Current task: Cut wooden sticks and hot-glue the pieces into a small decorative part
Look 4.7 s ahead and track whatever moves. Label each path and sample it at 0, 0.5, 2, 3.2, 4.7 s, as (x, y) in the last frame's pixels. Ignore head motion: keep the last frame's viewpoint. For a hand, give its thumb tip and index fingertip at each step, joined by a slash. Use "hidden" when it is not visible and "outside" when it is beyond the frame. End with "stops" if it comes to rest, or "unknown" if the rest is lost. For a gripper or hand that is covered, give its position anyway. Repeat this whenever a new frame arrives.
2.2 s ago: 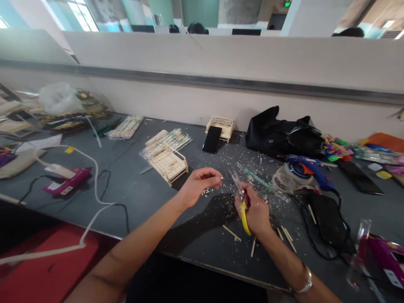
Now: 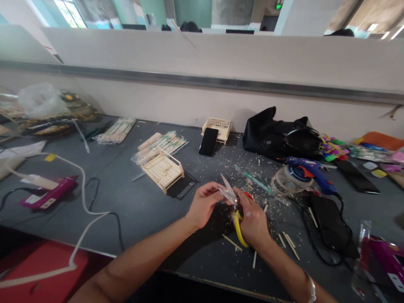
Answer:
left hand: (229, 193)/(226, 192) (229, 192)/(225, 193) (222, 191)/(221, 186) (221, 192)/(219, 188) (222, 193)/(219, 192)

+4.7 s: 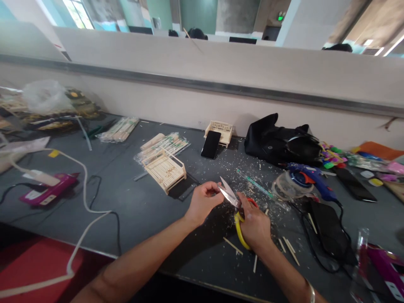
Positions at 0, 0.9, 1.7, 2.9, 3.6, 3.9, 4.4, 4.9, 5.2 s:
scissors with yellow and red handles: (239, 208) (239, 207) (239, 207) (252, 202) (254, 197) (253, 197) (252, 197) (255, 195) (255, 196)
tiny wooden piece: (223, 190) (224, 190) (223, 190) (224, 188) (203, 191) (202, 190) (206, 190) hidden hidden
left hand: (225, 196)/(221, 195) (227, 190)/(225, 191) (227, 193)/(225, 194) (223, 187)/(222, 191) (200, 196)/(204, 198) (199, 192)/(205, 193) (206, 191)/(208, 193) (209, 175)/(207, 181) (205, 168)/(199, 180)
right hand: (242, 212)/(235, 193) (241, 207)/(236, 193) (243, 207)/(238, 192) (247, 199)/(243, 194) (248, 197)/(246, 190) (247, 198)/(246, 190) (246, 198)/(245, 191) (249, 197)/(247, 189) (250, 197)/(251, 188)

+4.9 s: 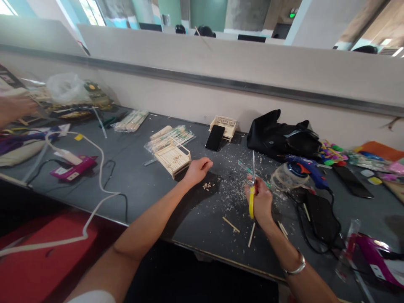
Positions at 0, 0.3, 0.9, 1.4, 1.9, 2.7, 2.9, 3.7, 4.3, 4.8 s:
scissors with yellow and red handles: (254, 183) (254, 184) (272, 181) (259, 184) (240, 195) (236, 196) (237, 196) (236, 197) stops
thin wooden stick: (231, 225) (231, 225) (231, 225) (236, 217) (226, 177) (224, 182) (224, 182) (225, 182) (226, 182) (226, 186)
left hand: (212, 164)/(210, 169) (208, 157)/(202, 168) (228, 198)/(226, 199) (236, 219)/(234, 220) (232, 176)/(229, 182) (230, 179)/(227, 185) (230, 180)/(226, 186) (231, 178)/(225, 188) (228, 181)/(227, 185) (229, 183)/(230, 188)
right hand: (247, 185)/(247, 179) (249, 185)/(250, 178) (259, 177)/(259, 173) (249, 181)/(249, 176) (235, 191)/(234, 179) (237, 196)/(233, 175) (239, 199)/(232, 176) (240, 199)/(232, 176) (239, 205)/(230, 187) (239, 202)/(231, 182)

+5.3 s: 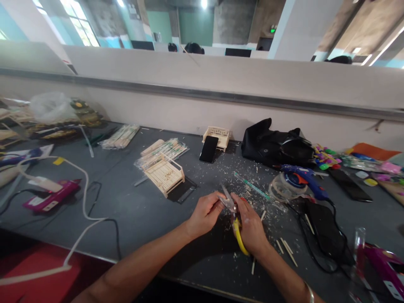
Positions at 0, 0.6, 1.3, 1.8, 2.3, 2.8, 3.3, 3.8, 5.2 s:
thin wooden stick: (222, 203) (223, 204) (222, 206) (213, 212) (217, 198) (218, 201) (216, 202) (215, 202) (211, 201)
left hand: (226, 201)/(228, 207) (228, 202)/(228, 208) (229, 202)/(226, 209) (224, 202)/(230, 205) (224, 196)/(225, 197) (228, 197)/(227, 204) (228, 197)/(226, 206) (229, 201)/(224, 210) (228, 197)/(227, 204)
right hand: (238, 216)/(229, 193) (237, 218)/(227, 198) (235, 221)/(227, 200) (228, 221)/(221, 208) (238, 217)/(231, 196) (237, 222)/(230, 194) (236, 221)/(229, 197) (236, 221)/(228, 196) (237, 219)/(229, 202)

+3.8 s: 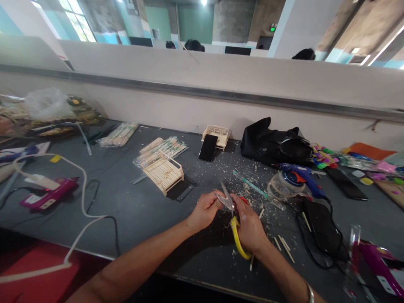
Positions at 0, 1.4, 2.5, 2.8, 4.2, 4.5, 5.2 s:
scissors with yellow and red handles: (234, 215) (234, 212) (232, 213) (242, 200) (252, 220) stops
thin wooden stick: (215, 200) (211, 199) (214, 200) hidden (213, 235) stops
left hand: (228, 199)/(223, 208) (227, 195)/(226, 202) (222, 201)/(224, 204) (222, 201)/(225, 205) (225, 197)/(227, 200) (230, 198)/(233, 196) (226, 192)/(226, 195)
right hand: (234, 219)/(227, 195) (236, 217)/(228, 200) (235, 219)/(225, 202) (243, 206)/(241, 190) (234, 183)/(232, 189) (228, 195)/(225, 198) (228, 198)/(226, 194)

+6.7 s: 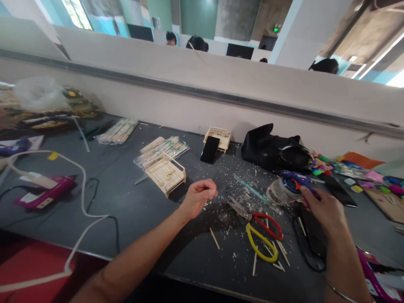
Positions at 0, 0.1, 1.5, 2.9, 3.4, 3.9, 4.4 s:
blue hot glue gun: (300, 183) (306, 180) hidden (248, 217) (250, 218) (292, 182) hidden

